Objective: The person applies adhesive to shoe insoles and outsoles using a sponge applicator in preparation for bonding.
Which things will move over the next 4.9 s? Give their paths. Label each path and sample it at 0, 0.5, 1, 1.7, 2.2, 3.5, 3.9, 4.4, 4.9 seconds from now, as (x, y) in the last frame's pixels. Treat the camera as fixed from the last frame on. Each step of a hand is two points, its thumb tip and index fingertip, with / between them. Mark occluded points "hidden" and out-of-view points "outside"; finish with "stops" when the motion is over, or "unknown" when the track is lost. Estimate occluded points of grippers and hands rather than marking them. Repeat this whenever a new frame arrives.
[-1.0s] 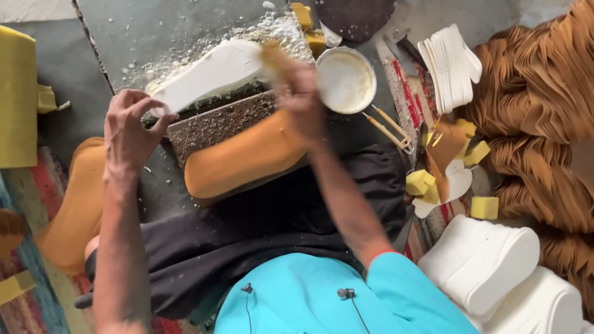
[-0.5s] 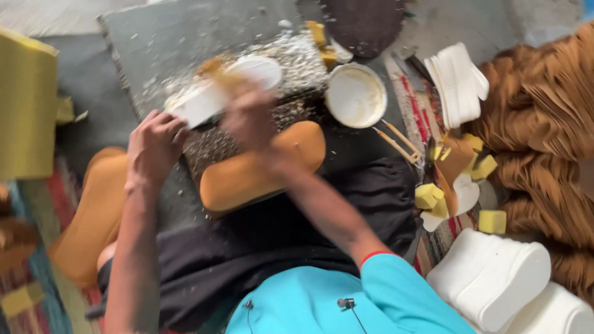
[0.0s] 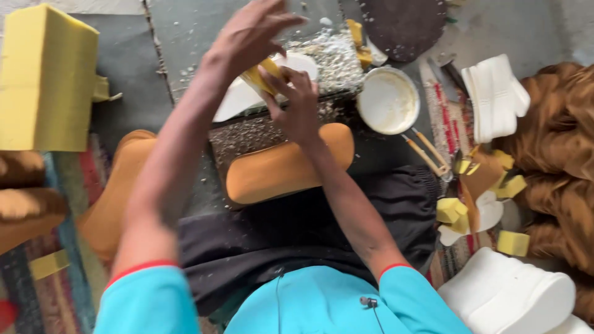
yellow glue sponge: (265, 76) (296, 91) (355, 75) (301, 86) stops
white foam insole: (252, 91) (252, 91) (272, 91) (257, 178) (296, 165) (289, 164) (294, 158) stops
tan sole-shaped sheet: (116, 199) (116, 199) (116, 199) (116, 199) (116, 199) (116, 199) (116, 199) (131, 178) (273, 241)
left hand: (283, 45)/(301, 20) (215, 116)/(223, 91) (206, 106)/(205, 96) (174, 212)/(167, 208) (240, 182)/(218, 161) (244, 181)/(220, 162) (197, 169)/(195, 158) (115, 174)/(112, 171) (261, 256)/(258, 207)
right hand: (264, 94)/(262, 71) (288, 113)/(289, 84) (344, 87)/(362, 66) (302, 118)/(303, 95) (343, 145)/(353, 139) (332, 182)/(296, 159) (347, 179)/(343, 184) (318, 244)/(317, 243) (308, 226)/(312, 217)

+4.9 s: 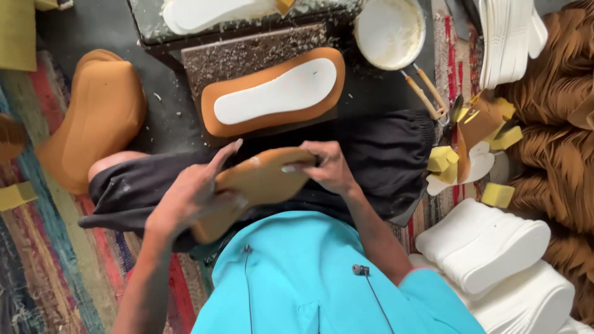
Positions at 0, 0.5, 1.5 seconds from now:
yellow glue sponge: (284, 5) (284, 5) outside
tan sole-shaped sheet: (252, 186) (270, 97) (262, 95)
white foam insole: (223, 7) (223, 7) outside
left hand: (238, 200)/(235, 150) (207, 112)/(201, 100) (187, 41)/(172, 28)
right hand: (289, 169)/(293, 161) (320, 72)/(327, 70) outside

